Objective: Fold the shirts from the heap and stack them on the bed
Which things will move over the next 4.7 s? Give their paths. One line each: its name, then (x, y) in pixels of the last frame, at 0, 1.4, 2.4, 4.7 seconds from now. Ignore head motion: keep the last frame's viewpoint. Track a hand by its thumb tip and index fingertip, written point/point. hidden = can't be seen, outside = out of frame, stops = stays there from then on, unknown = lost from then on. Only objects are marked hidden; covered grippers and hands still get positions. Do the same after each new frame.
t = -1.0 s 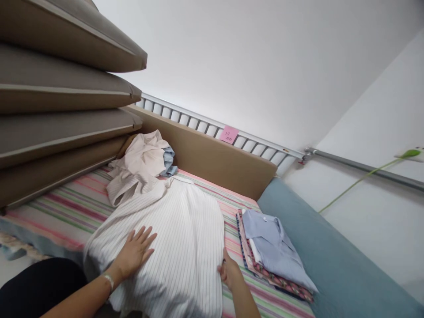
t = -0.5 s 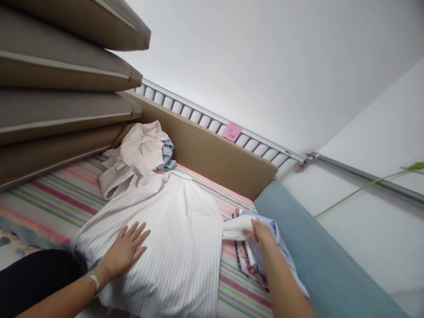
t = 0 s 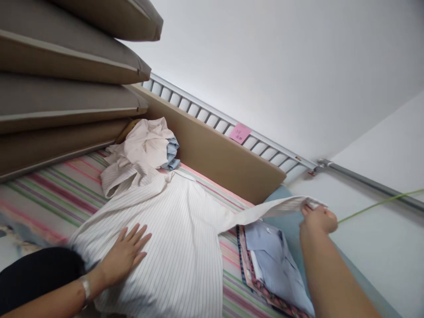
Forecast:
white pinstriped shirt: (171, 240) (165, 221) (158, 237) (150, 229)
left hand: (144, 251)/(152, 236) (154, 189)/(154, 191) (149, 192)/(149, 193) (147, 173)/(149, 173)

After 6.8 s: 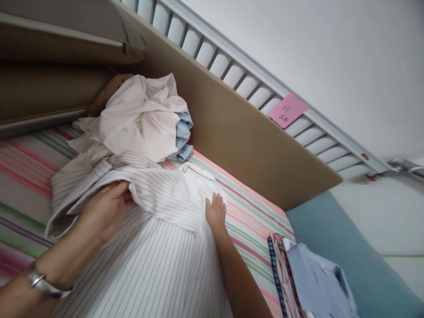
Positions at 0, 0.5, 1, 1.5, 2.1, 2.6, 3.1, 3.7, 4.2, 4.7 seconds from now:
white pinstriped shirt: (162, 247) (156, 265) (148, 282) (147, 284) (149, 252) (150, 256) (141, 279) (142, 288) (139, 311) outside
left hand: (133, 181)/(134, 178) (130, 179)/(133, 172) (122, 179)/(124, 179) (123, 171)/(129, 163) outside outside outside outside outside outside
right hand: (210, 199)/(217, 193) (206, 231)/(212, 219) (198, 250)/(203, 234) (199, 249)/(203, 234) (211, 247)/(210, 236) (201, 212)/(203, 210) (219, 252)/(221, 243) (223, 263)/(226, 251) outside outside

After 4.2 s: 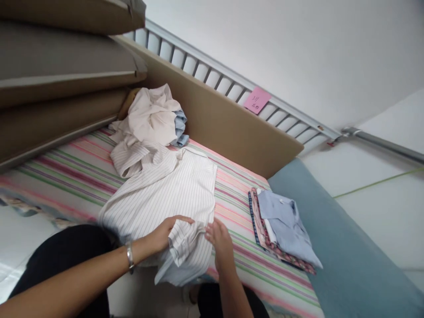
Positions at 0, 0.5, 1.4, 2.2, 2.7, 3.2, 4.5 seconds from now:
white pinstriped shirt: (169, 201) (172, 209) (170, 220) (167, 210) (168, 203) (163, 210) (171, 214)
left hand: (185, 230)/(192, 222) (171, 240)/(177, 229) unknown
right hand: (216, 219)/(215, 217) (189, 252)/(180, 248) (192, 265)/(192, 269) (174, 236)/(179, 221) (175, 231)/(179, 220) unknown

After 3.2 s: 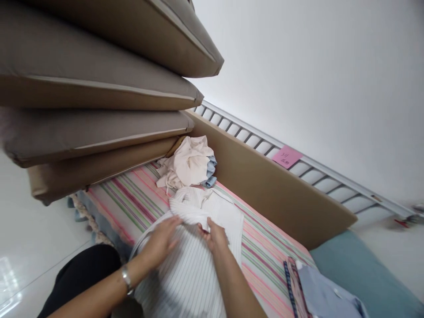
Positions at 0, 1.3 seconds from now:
white pinstriped shirt: (195, 252) (207, 259)
left hand: (176, 241)/(181, 226) (182, 307)/(189, 302)

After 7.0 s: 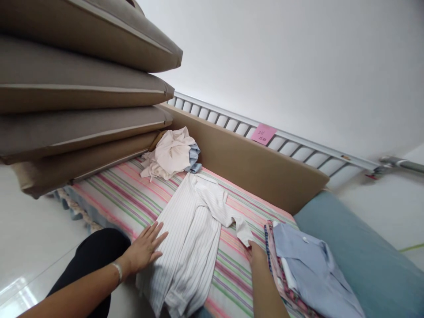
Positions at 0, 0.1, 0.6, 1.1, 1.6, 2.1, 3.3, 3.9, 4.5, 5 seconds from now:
white pinstriped shirt: (189, 234) (189, 234) (184, 232) (186, 225) (184, 229) (184, 228) (188, 232) (191, 221) (200, 240) (203, 233)
left hand: (161, 251)/(168, 233) (161, 251)/(168, 233) (160, 251)/(168, 233) (160, 250)/(167, 235) (160, 254)/(165, 231) (157, 237)/(163, 232) (167, 249)/(168, 249) (218, 240)/(221, 237) (214, 212)/(210, 203) unknown
right hand: (251, 230)/(249, 233) (258, 229)/(257, 233) (252, 170)/(253, 172) (169, 241)/(167, 241) (168, 263)/(165, 262) (168, 277)/(165, 274) (199, 262)/(197, 265) (199, 258)/(197, 261) (199, 263)/(198, 263) (199, 265)/(199, 264)

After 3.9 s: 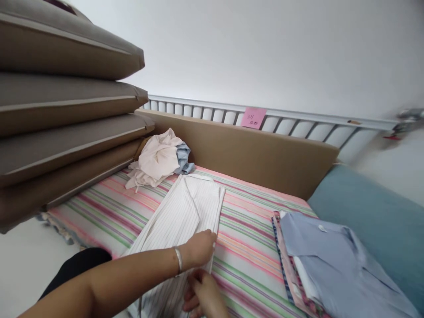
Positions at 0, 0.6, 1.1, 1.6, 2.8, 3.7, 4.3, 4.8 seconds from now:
white pinstriped shirt: (178, 230) (192, 251) (192, 242) (185, 242) (183, 250) (183, 253) (183, 234) (179, 248)
left hand: (209, 247)/(214, 243) (208, 214)/(202, 204) unknown
right hand: (190, 273)/(188, 277) (189, 281)/(187, 281) (189, 284)/(188, 282) (187, 283)/(186, 284) (203, 246)/(203, 250) (197, 252)/(199, 251) (206, 249)/(207, 244) (219, 247)/(220, 242)

